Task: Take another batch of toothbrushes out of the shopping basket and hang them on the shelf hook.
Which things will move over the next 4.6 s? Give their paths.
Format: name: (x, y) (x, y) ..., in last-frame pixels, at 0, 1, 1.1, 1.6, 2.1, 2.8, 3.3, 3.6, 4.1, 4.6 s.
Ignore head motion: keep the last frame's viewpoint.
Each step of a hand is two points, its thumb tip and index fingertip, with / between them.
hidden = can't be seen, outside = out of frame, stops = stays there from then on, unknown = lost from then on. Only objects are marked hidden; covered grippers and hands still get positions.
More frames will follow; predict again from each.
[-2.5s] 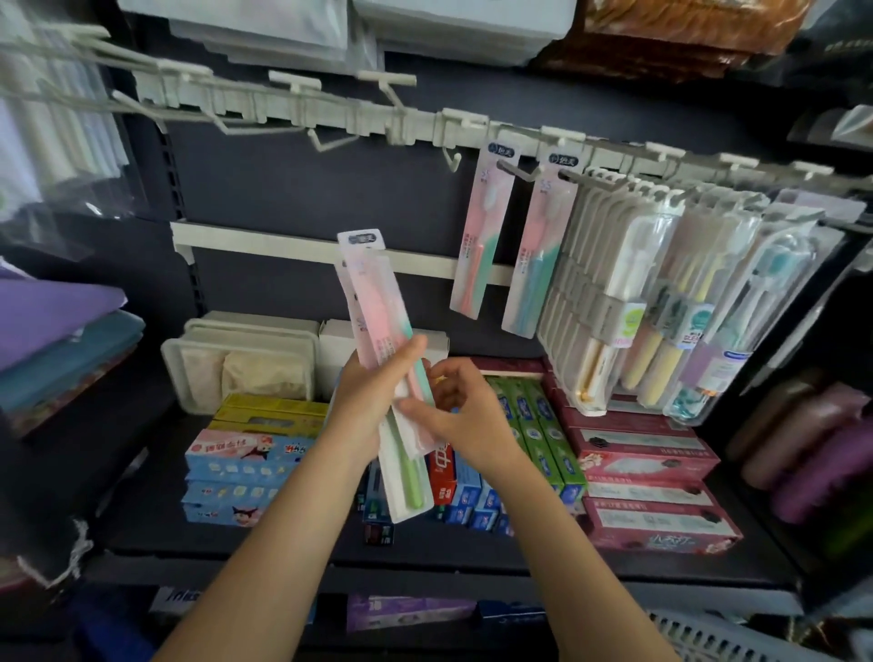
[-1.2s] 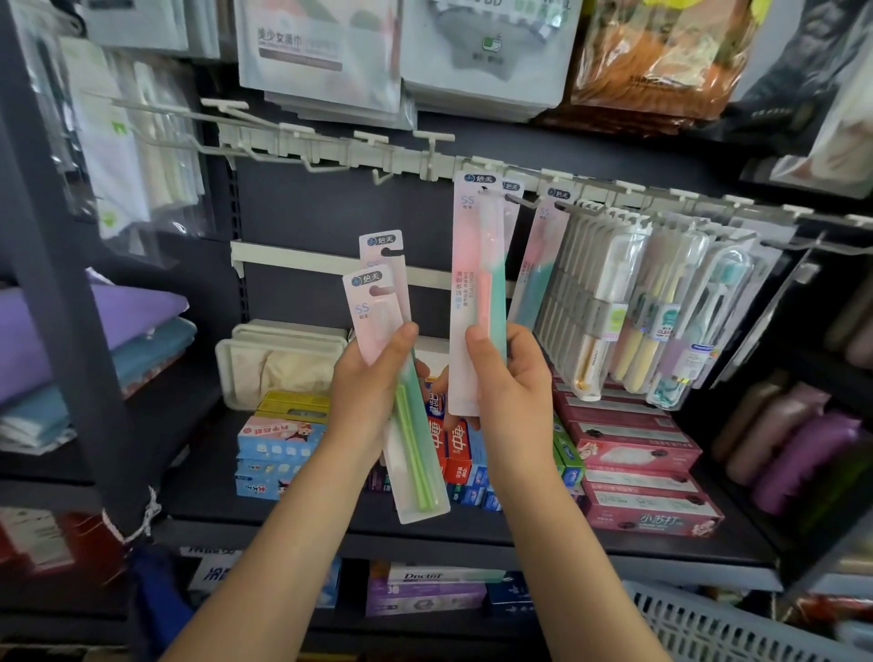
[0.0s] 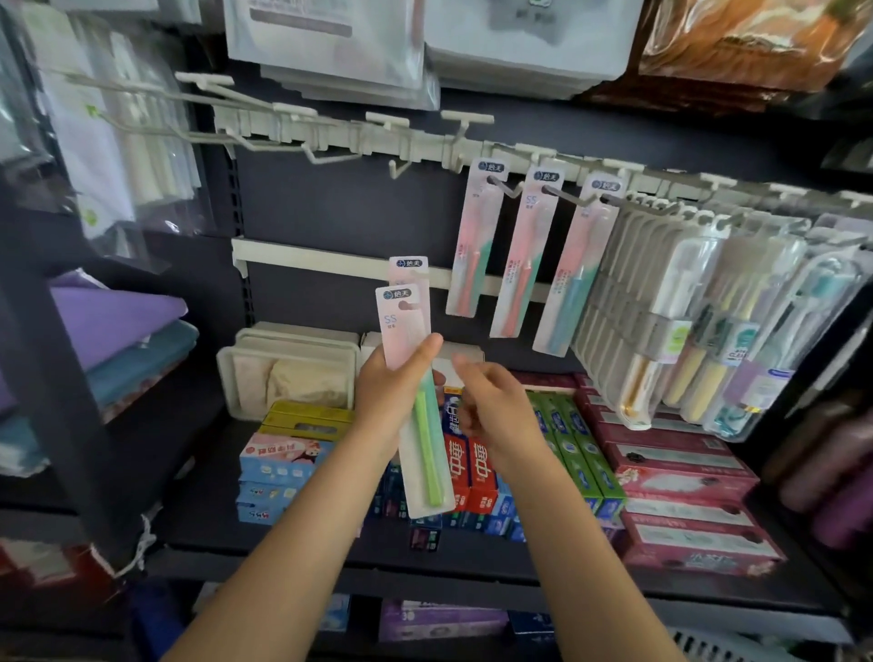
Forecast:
green toothbrush pack: (417, 403) (686, 362) (688, 355) (697, 340) (716, 330) (651, 327) (637, 321) (636, 320) (632, 320) (617, 305)
pink toothbrush pack: (416, 300) (582, 346) (587, 338) (595, 327) (607, 321) (602, 328) (605, 325) (590, 321) (572, 318) (551, 299)
left hand: (437, 331)/(428, 337) (574, 331)/(588, 357) (581, 323)/(591, 350) (599, 285)/(608, 316) (600, 278)/(635, 305) (597, 304)/(619, 337) (602, 291)/(623, 318) (595, 278)/(591, 314) (565, 328)/(565, 359) (547, 415)/(550, 413)
right hand: (451, 360)/(457, 380) (682, 360)/(664, 349) (690, 351)/(667, 336) (703, 319)/(670, 321) (715, 301)/(682, 320) (647, 376)/(638, 419) (626, 396)/(619, 422) (625, 395)/(621, 422) (624, 404)/(608, 432) (600, 421)/(582, 425)

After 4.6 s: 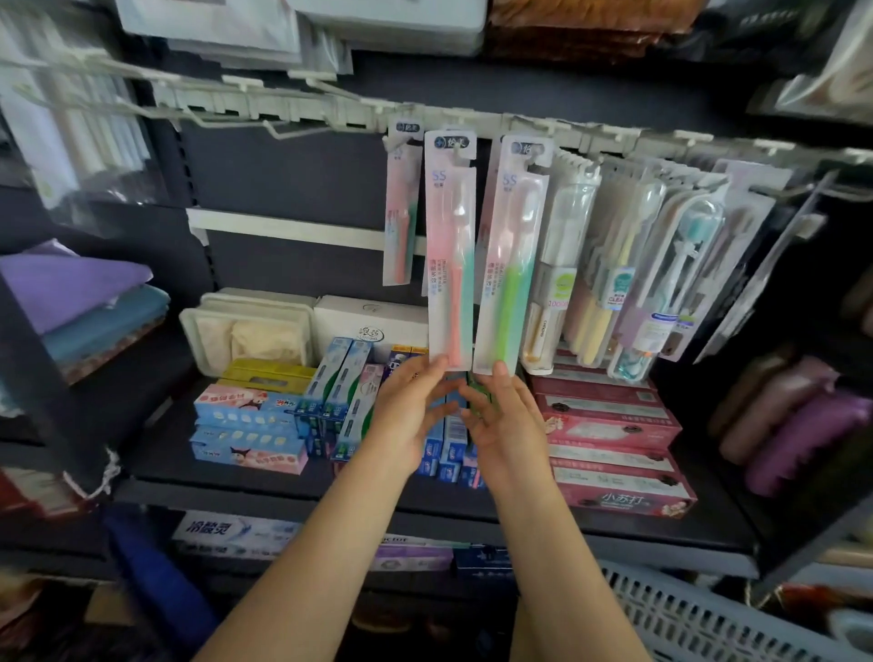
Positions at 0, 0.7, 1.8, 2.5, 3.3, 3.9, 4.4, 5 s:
green toothbrush pack: (511, 257) (494, 224) hidden hidden hidden hidden hidden (501, 216)
pink toothbrush pack: (450, 252) (440, 208) hidden hidden hidden hidden hidden hidden
green toothbrush pack: hidden hidden hidden outside outside outside outside (579, 503)
green toothbrush pack: hidden hidden hidden hidden hidden hidden outside (461, 542)
blue toothbrush pack: hidden hidden hidden hidden hidden outside outside (421, 457)
green toothbrush pack: hidden hidden hidden hidden outside outside (741, 656) (380, 448)
green toothbrush pack: hidden hidden hidden hidden hidden outside (721, 650) (348, 447)
left hand: (447, 361)/(451, 359) (435, 300)/(434, 304) outside outside outside outside outside/(758, 656) (450, 469)/(394, 417)
right hand: (493, 365)/(482, 370) (475, 306)/(469, 309) outside outside outside outside outside (537, 469)/(514, 459)

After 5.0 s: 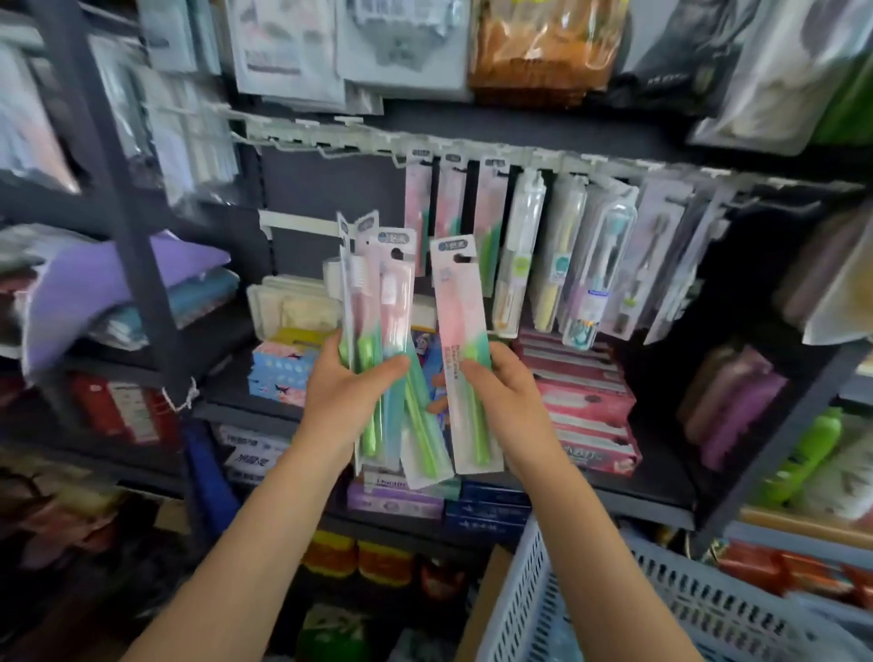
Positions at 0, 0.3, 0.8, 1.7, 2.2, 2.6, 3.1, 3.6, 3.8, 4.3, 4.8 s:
green toothbrush pack: (467, 355) (453, 288) (425, 241) (441, 229) (442, 211) stops
green toothbrush pack: (413, 403) (397, 353) (371, 314) (373, 315) (365, 314) (366, 269) (366, 239) (377, 234) (389, 228) (401, 218) (406, 210)
blue toothbrush pack: (393, 348) (370, 312) (369, 282) (382, 296) (372, 300) (347, 298) (344, 290) (348, 286) (352, 287) (357, 294) (390, 298)
green toothbrush pack: (368, 338) (350, 298) (342, 264) (355, 280) (345, 284) (319, 283) (312, 275) (317, 272) (322, 271) (330, 280) (362, 285)
green toothbrush pack: (349, 334) (330, 294) (326, 260) (345, 276) (333, 283) (306, 282) (300, 274) (305, 271) (310, 270) (318, 280) (350, 284)
left hand: (409, 354)/(379, 324) (388, 311)/(362, 287) (373, 278)/(352, 260) (379, 293)/(368, 275) (369, 298)/(365, 288) (345, 295)/(333, 281) (339, 285)/(323, 268) (341, 282)/(331, 267) (344, 282)/(334, 267) (353, 290)/(341, 275) (382, 289)/(376, 280)
right hand: (463, 360)/(451, 355) (453, 289)/(442, 283) (424, 236)/(417, 237) (428, 262)/(438, 292) (366, 318)/(359, 306) (381, 277)/(375, 282) (371, 239)/(371, 250) (382, 232)/(382, 253) (398, 238)/(399, 270) (404, 270)/(400, 294) (371, 317)/(371, 310)

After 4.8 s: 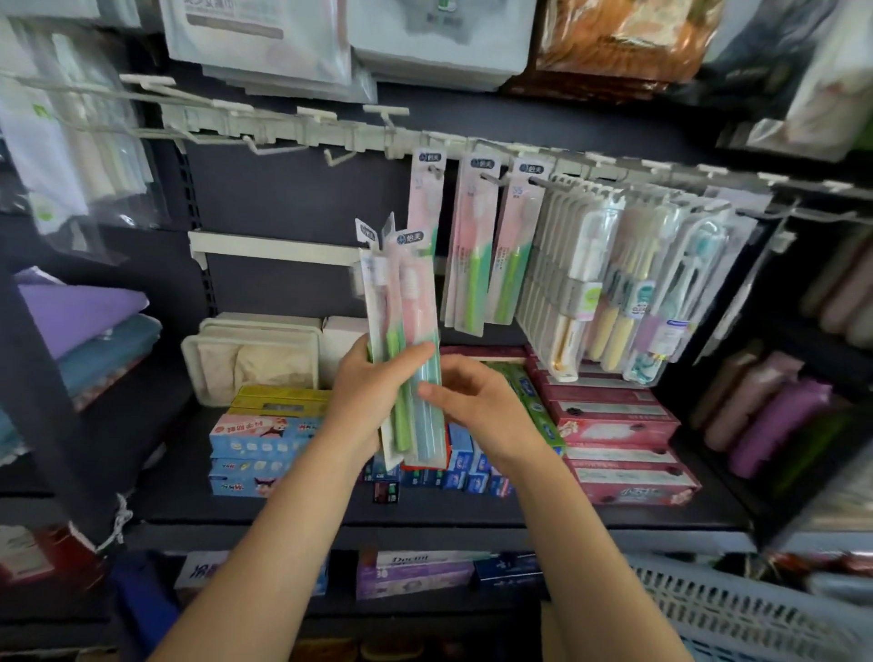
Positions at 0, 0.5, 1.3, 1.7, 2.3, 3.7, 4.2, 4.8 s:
blue toothbrush pack: (421, 348) (548, 319) (574, 295) (569, 287) (549, 278) (534, 239) stops
green toothbrush pack: (397, 341) (436, 355) (496, 352) (495, 344) (497, 346) (475, 368) (516, 351) (512, 288)
green toothbrush pack: (379, 341) (419, 352) (471, 354) (470, 347) (471, 346) (444, 380) (431, 382) (416, 356)
left hand: (429, 345)/(415, 332) (457, 325)/(454, 338) (480, 317)/(489, 338) (480, 313)/(485, 332) (479, 316)/(485, 337) (463, 353)/(455, 360) (431, 365)/(433, 368) (417, 341)/(421, 339)
right hand: (418, 385)/(414, 374) (558, 349)/(547, 344) (599, 317)/(585, 308) (596, 305)/(578, 303) (573, 294)/(559, 324) (467, 382)/(457, 380) (511, 364)/(503, 368) (514, 297)/(506, 305)

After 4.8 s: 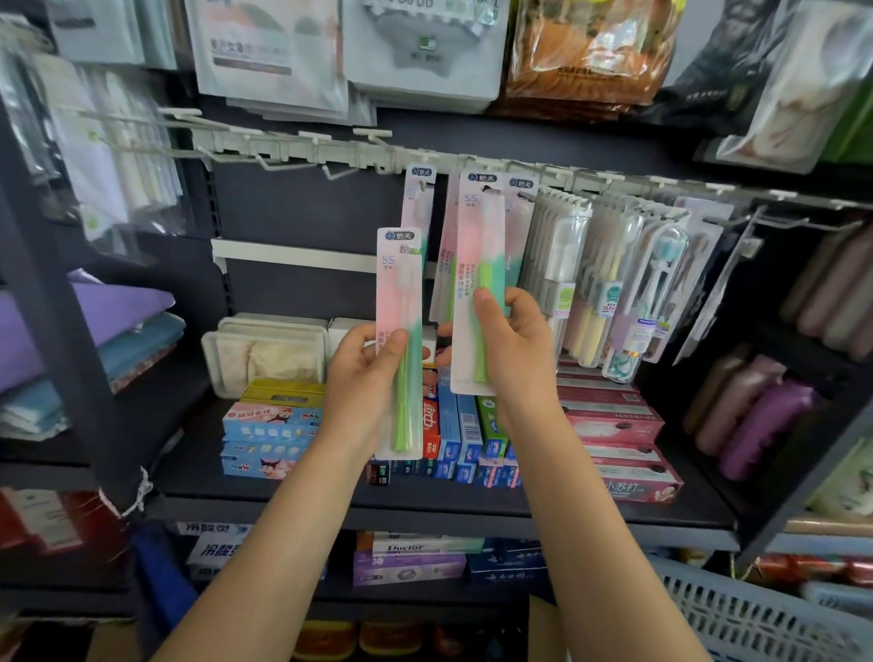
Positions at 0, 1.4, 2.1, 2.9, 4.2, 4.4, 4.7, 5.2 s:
green toothbrush pack: (479, 283) (464, 244) stops
green toothbrush pack: (400, 344) (404, 339) (539, 312) (549, 278) (507, 256) stops
left hand: (400, 331)/(404, 330) (414, 336)/(413, 348) (523, 331)/(520, 320) (537, 274)/(538, 272) (488, 379)/(487, 377) (557, 492)/(558, 491) (717, 661)/(693, 618) outside
right hand: (480, 291)/(475, 299) (456, 334)/(445, 362) (542, 318)/(539, 319) (556, 269)/(545, 279) (516, 400)/(514, 403) (587, 548)/(586, 546) outside/(771, 660) outside

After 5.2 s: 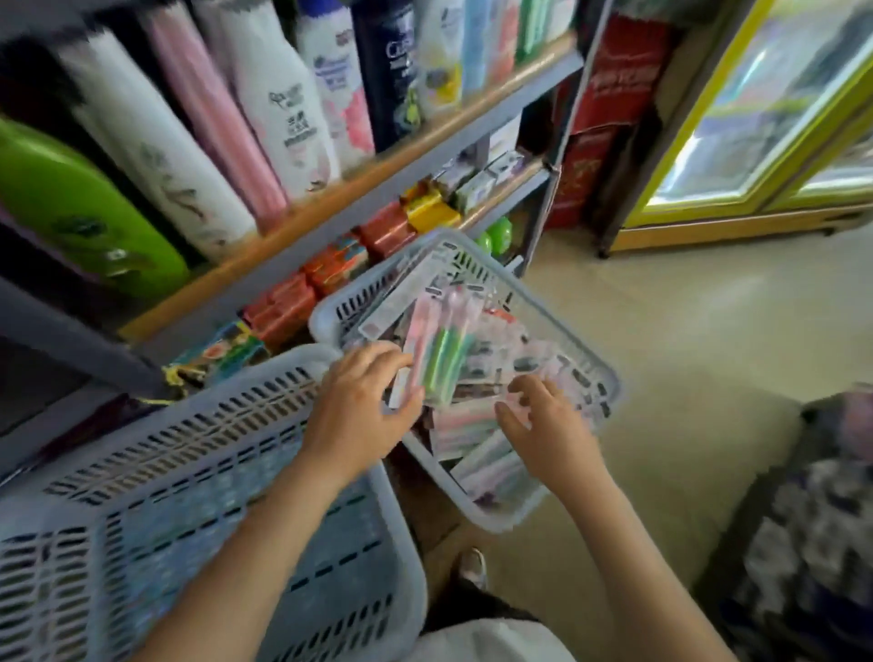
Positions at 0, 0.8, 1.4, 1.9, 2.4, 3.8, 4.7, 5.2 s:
bunch of toothbrush packs: (445, 348) (466, 332) (475, 351) (467, 348) (439, 335) hidden hidden hidden
lilac toothbrush pack: hidden hidden (530, 398) (548, 386) (505, 343) hidden hidden hidden
left hand: (420, 386)/(409, 364) (474, 378)/(438, 335) (498, 389)/(478, 362) (482, 383)/(469, 363) (459, 358)/(449, 341) unknown
right hand: (499, 407)/(511, 386) (497, 378)/(540, 339) (501, 369)/(546, 356) (522, 364)/(538, 352) (461, 341)/(459, 330) unknown

